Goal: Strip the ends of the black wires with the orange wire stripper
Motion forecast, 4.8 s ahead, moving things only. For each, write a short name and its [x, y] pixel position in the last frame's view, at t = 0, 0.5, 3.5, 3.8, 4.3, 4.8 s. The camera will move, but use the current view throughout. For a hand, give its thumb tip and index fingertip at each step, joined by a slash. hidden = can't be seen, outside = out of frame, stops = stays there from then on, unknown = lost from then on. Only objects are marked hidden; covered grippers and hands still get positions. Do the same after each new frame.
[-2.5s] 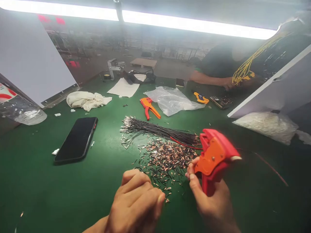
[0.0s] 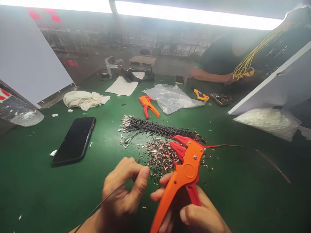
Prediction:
orange and red wire stripper: [189, 168] [192, 177] hidden [188, 165] [182, 172] [185, 164]
single black wire with metal terminal: [104, 199] [82, 187] [121, 217] [92, 186] [85, 193] [107, 206]
left hand: [142, 170]/[146, 184] [138, 168]/[142, 188] [154, 194]/[158, 207] [131, 163]/[141, 181] [119, 166]/[133, 184] [141, 178]/[142, 196]
right hand: [177, 221]/[164, 183] [189, 227]/[168, 198] unknown

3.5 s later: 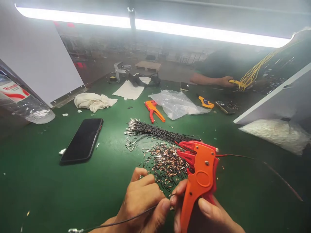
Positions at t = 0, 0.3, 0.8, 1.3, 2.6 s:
orange and red wire stripper: hidden [196, 173] [189, 179] [192, 171] [198, 166]
single black wire with metal terminal: [129, 220] [104, 186] [99, 192] [116, 207] [127, 201]
left hand: [161, 199]/[164, 213] [140, 167]/[149, 185] [131, 168]/[142, 187] [149, 182]/[149, 201] [149, 175]/[149, 190]

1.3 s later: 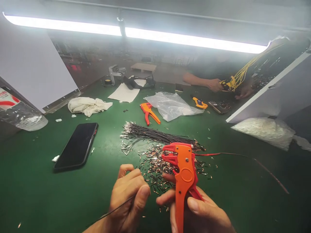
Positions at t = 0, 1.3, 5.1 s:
orange and red wire stripper: [185, 172] [190, 167] hidden
single black wire with metal terminal: [111, 212] [122, 206] [109, 165]
left hand: [143, 185]/[144, 204] [144, 179]/[145, 193] [135, 161]/[126, 191]
right hand: [188, 198]/[168, 179] [190, 209]/[173, 178] unknown

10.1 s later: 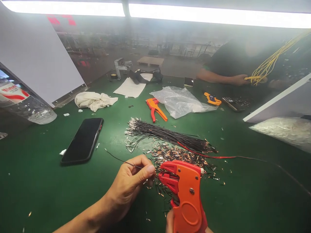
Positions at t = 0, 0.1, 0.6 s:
orange and red wire stripper: [189, 198] [196, 191] [198, 192]
single black wire with metal terminal: [129, 163] [121, 163] [103, 171]
left hand: [157, 165]/[149, 179] [154, 162]/[148, 176] [143, 160]/[141, 176]
right hand: [177, 196]/[172, 227] [182, 193]/[172, 220] [197, 190]/[163, 195]

